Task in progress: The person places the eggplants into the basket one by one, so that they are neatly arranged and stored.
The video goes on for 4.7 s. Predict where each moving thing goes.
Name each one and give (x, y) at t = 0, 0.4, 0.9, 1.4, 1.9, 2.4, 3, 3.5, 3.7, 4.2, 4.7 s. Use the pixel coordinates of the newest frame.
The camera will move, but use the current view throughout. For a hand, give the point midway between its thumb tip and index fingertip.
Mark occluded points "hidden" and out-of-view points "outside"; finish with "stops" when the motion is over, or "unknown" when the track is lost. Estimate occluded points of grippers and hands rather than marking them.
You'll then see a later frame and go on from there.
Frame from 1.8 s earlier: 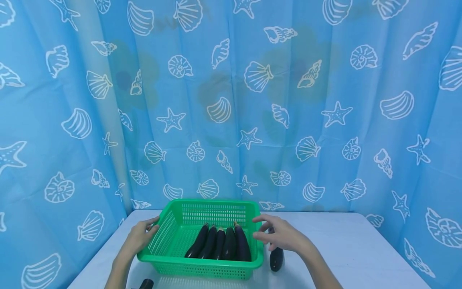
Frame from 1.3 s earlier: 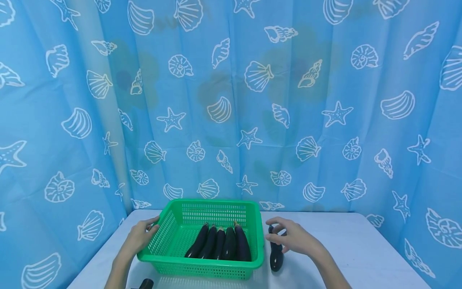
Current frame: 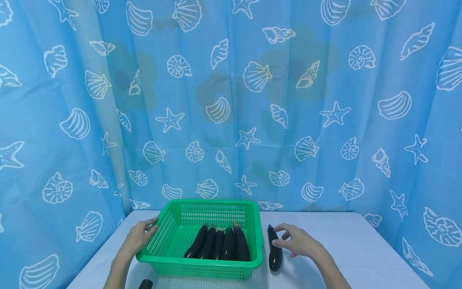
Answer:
dark purple eggplant: (275, 249) (275, 249) (275, 249) (275, 249) (273, 249) (273, 249) (273, 249) (273, 249) (273, 249) (275, 246) (278, 240)
right hand: (275, 232) (276, 236) (274, 240) (272, 241) (270, 242) (269, 243) (269, 243) (270, 242) (270, 242) (272, 238) (275, 234)

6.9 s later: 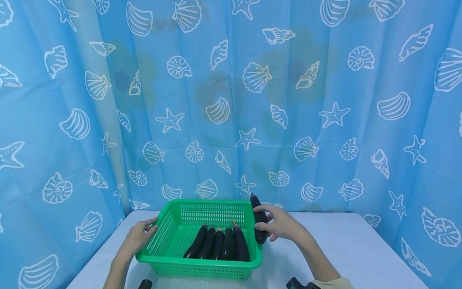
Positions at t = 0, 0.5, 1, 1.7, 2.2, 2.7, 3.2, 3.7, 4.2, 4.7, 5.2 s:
dark purple eggplant: (260, 219) (250, 220) (242, 222) (229, 228) (220, 231) (214, 233) (209, 236) (203, 237) (199, 240) (196, 242) (194, 242)
right hand: (257, 215) (247, 215) (238, 218) (226, 224) (217, 226) (212, 229) (207, 231) (201, 232) (196, 234) (193, 237) (192, 236)

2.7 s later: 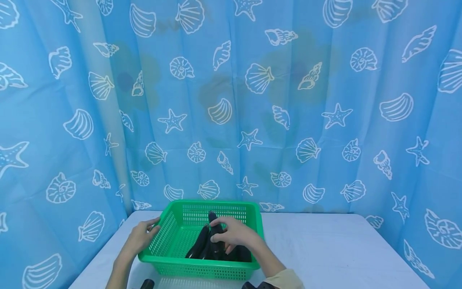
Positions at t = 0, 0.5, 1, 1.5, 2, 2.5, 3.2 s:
dark purple eggplant: (217, 234) (211, 237) (205, 238) (201, 240) (198, 242) stops
right hand: (214, 229) (209, 232) (203, 232) (198, 235) (195, 237) stops

